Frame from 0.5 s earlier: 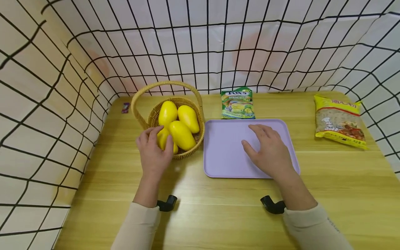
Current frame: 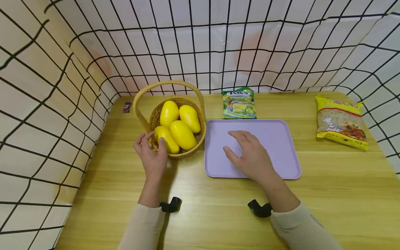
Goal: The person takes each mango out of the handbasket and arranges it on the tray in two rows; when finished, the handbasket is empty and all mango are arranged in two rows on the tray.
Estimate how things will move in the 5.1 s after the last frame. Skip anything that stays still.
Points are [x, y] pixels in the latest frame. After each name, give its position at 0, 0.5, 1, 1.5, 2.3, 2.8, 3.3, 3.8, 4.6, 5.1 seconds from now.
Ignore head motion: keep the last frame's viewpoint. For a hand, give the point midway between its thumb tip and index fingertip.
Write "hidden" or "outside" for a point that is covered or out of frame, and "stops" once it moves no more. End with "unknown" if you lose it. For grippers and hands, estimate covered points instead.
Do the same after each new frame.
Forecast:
yellow mango: [183, 135] [183, 135] [183, 135] [182, 133] [181, 133] [181, 133] [181, 131] [181, 129] [218, 125] [227, 129]
right hand: [229, 141] [206, 141] [189, 135] [181, 130] stops

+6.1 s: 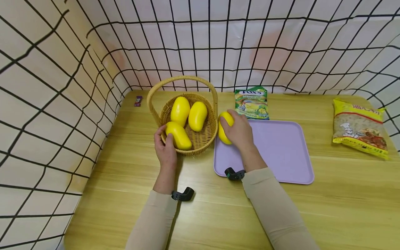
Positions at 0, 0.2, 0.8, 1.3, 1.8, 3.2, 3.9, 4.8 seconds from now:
yellow mango: [179, 135] [179, 135] [179, 135] [179, 135] [179, 135] [177, 131] [177, 132] [184, 125]
right hand: [227, 114] [228, 114] [233, 113] [215, 115] [182, 134] [177, 131] [178, 131] [190, 120]

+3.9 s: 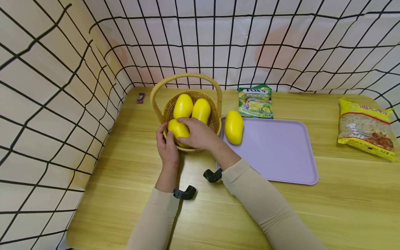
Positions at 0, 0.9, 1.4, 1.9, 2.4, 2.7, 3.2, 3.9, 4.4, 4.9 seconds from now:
yellow mango: [179, 130] [187, 124] [219, 133] [261, 124] [281, 127] [282, 130] [284, 132] stops
right hand: [181, 129] [193, 119] [223, 127] [264, 115] [282, 116] [286, 119] [289, 120] [293, 119] [294, 119] [295, 111]

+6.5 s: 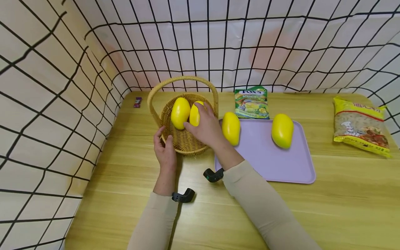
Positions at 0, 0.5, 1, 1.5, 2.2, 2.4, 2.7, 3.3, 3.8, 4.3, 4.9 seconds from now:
yellow mango: [196, 115] [194, 113] [193, 113] [193, 112] [193, 112] [193, 112] [193, 110] [191, 109] [208, 122] [229, 137] [236, 156]

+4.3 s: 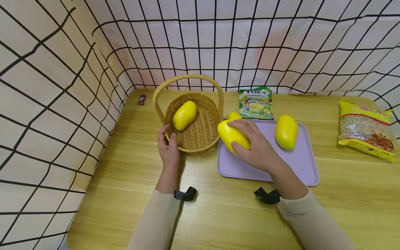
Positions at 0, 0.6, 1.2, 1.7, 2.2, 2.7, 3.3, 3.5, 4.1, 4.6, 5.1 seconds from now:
yellow mango: [233, 137] [239, 156] [232, 161] [231, 160] [230, 160] [231, 160] stops
right hand: [233, 133] [238, 145] [230, 149] [230, 148] [229, 148] [229, 148] [230, 146] [230, 146] [234, 144] [240, 137] [245, 132]

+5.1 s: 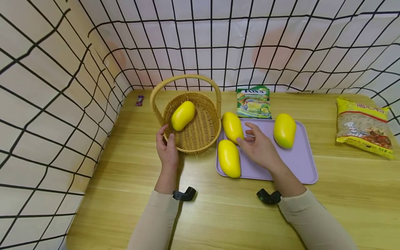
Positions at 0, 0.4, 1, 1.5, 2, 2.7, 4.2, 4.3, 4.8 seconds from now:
right hand: [244, 131] [242, 132] [230, 137] [197, 136] [186, 116] [180, 106] stops

